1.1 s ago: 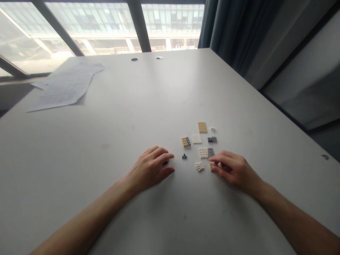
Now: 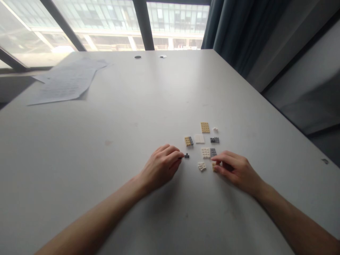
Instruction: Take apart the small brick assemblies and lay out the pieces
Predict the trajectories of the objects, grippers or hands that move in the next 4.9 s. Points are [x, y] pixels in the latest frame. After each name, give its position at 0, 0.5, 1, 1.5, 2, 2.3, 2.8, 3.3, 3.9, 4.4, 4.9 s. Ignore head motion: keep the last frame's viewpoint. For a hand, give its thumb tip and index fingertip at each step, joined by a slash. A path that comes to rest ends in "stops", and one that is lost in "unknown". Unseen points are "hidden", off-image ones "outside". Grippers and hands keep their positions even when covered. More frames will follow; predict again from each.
left hand: [180, 160]/[184, 159] [182, 162]/[185, 163] [182, 162]/[184, 164] [181, 162]/[185, 160] [182, 156]/[183, 155] [187, 154]/[186, 152] [186, 156]/[187, 151] [184, 155]/[186, 156] [184, 155]/[186, 157] stops
right hand: [216, 166]/[212, 162] [216, 166]/[212, 162] [216, 167]/[212, 162] [218, 166]/[213, 161] [217, 165]/[213, 161] [217, 164]/[213, 160] [211, 160]/[206, 155] [191, 151]/[190, 154] [192, 152]/[189, 154] [193, 153]/[191, 157] [191, 153]/[191, 158]

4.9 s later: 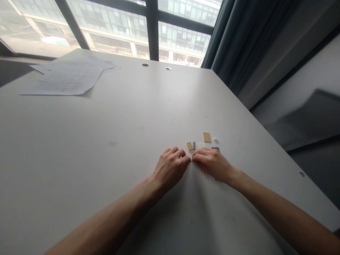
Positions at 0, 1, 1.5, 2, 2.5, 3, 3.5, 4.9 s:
left hand: [188, 161]/[187, 164] [188, 160]/[188, 162] [189, 160]/[188, 163] [189, 160]/[188, 163] [188, 160]/[188, 161] [194, 163]/[191, 147] [193, 162]/[192, 147] [86, 148]/[92, 140]
right hand: [195, 159]/[194, 165] [195, 160]/[193, 161] [196, 159]/[196, 164] [196, 161]/[194, 160] [194, 160]/[194, 157] [196, 149]/[195, 147] [196, 149]/[195, 147] [213, 165]/[212, 161]

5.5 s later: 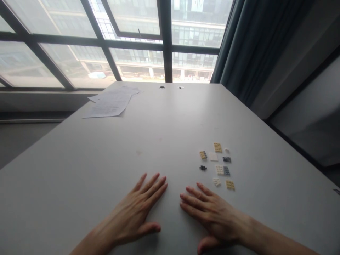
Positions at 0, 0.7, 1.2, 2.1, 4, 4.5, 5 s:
bunch of tan, white and gray bricks: [218, 165] [218, 165] [215, 169] [170, 154] stops
left hand: [159, 230]/[168, 186] [178, 221]/[184, 178] [219, 189]/[215, 155] [161, 171]/[154, 148] unknown
right hand: [200, 252]/[181, 205] [208, 214]/[202, 180] [213, 182]/[213, 151] [200, 155]/[205, 139] unknown

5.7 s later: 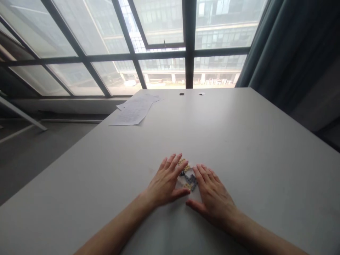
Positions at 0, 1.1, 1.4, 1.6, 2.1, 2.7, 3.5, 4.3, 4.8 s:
bunch of tan, white and gray bricks: [188, 176] [146, 179] [129, 176] [135, 176] [131, 181] [111, 197] [111, 197] [151, 179] [189, 173]
left hand: [189, 191]/[188, 162] [145, 183]/[151, 168] [128, 176]/[130, 164] [138, 181]/[136, 164] [139, 181]/[140, 166] outside/[20, 179] outside/[177, 218] [162, 181]/[162, 159] [198, 178]/[196, 157]
right hand: [188, 201]/[193, 168] [139, 199]/[143, 165] [120, 195]/[125, 160] [129, 189]/[141, 156] [123, 201]/[137, 163] outside/[290, 155] [221, 253]/[216, 241] [149, 200]/[157, 161] [189, 187]/[193, 160]

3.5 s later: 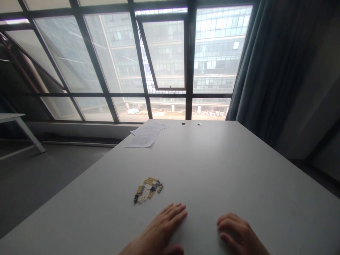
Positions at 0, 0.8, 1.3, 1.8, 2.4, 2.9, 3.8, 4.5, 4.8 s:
bunch of tan, white and gray bricks: [148, 190] [170, 183] [196, 180] [194, 179] stops
small tan brick assembly: hidden hidden hidden hidden hidden hidden [191, 198] [191, 205] [193, 202]
left hand: outside/[189, 215] [173, 193]/[173, 174] [202, 189]/[199, 173] [194, 194]/[194, 177] [183, 189]/[186, 188] [183, 180]/[187, 171] [190, 203]/[192, 198] [189, 209]/[188, 207] [186, 207]/[193, 204]
right hand: [222, 237]/[218, 235] [165, 205]/[169, 175] [195, 197]/[197, 176] [193, 187]/[196, 170] [196, 206]/[195, 184] [198, 199]/[197, 182] [193, 199]/[188, 200] [194, 208]/[190, 206] [196, 206]/[196, 205]

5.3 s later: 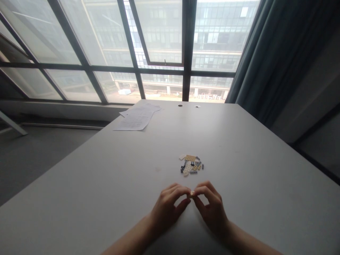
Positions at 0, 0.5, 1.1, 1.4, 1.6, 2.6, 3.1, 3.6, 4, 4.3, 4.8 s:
small tan brick assembly: [192, 193] [190, 188] [189, 190] [189, 190] [190, 191] [171, 188] [170, 189] [170, 189] [170, 189] [170, 189] hidden
left hand: [188, 200]/[192, 196] [184, 194]/[188, 194] [185, 193]/[187, 191] [185, 193]/[189, 186] [188, 197]/[190, 185] [167, 193]/[175, 184] [168, 193]/[173, 184] [168, 195]/[173, 182] [168, 194]/[172, 184] [169, 193]/[172, 180] [195, 198]/[201, 191]
right hand: [196, 194]/[194, 198] [195, 195]/[193, 191] [194, 195]/[193, 193] [191, 196]/[192, 193] [191, 198]/[193, 195] [188, 201]/[187, 201] [189, 199]/[189, 199] [187, 167]/[186, 158] [184, 164]/[183, 160] [196, 164]/[194, 161] [198, 193]/[197, 186]

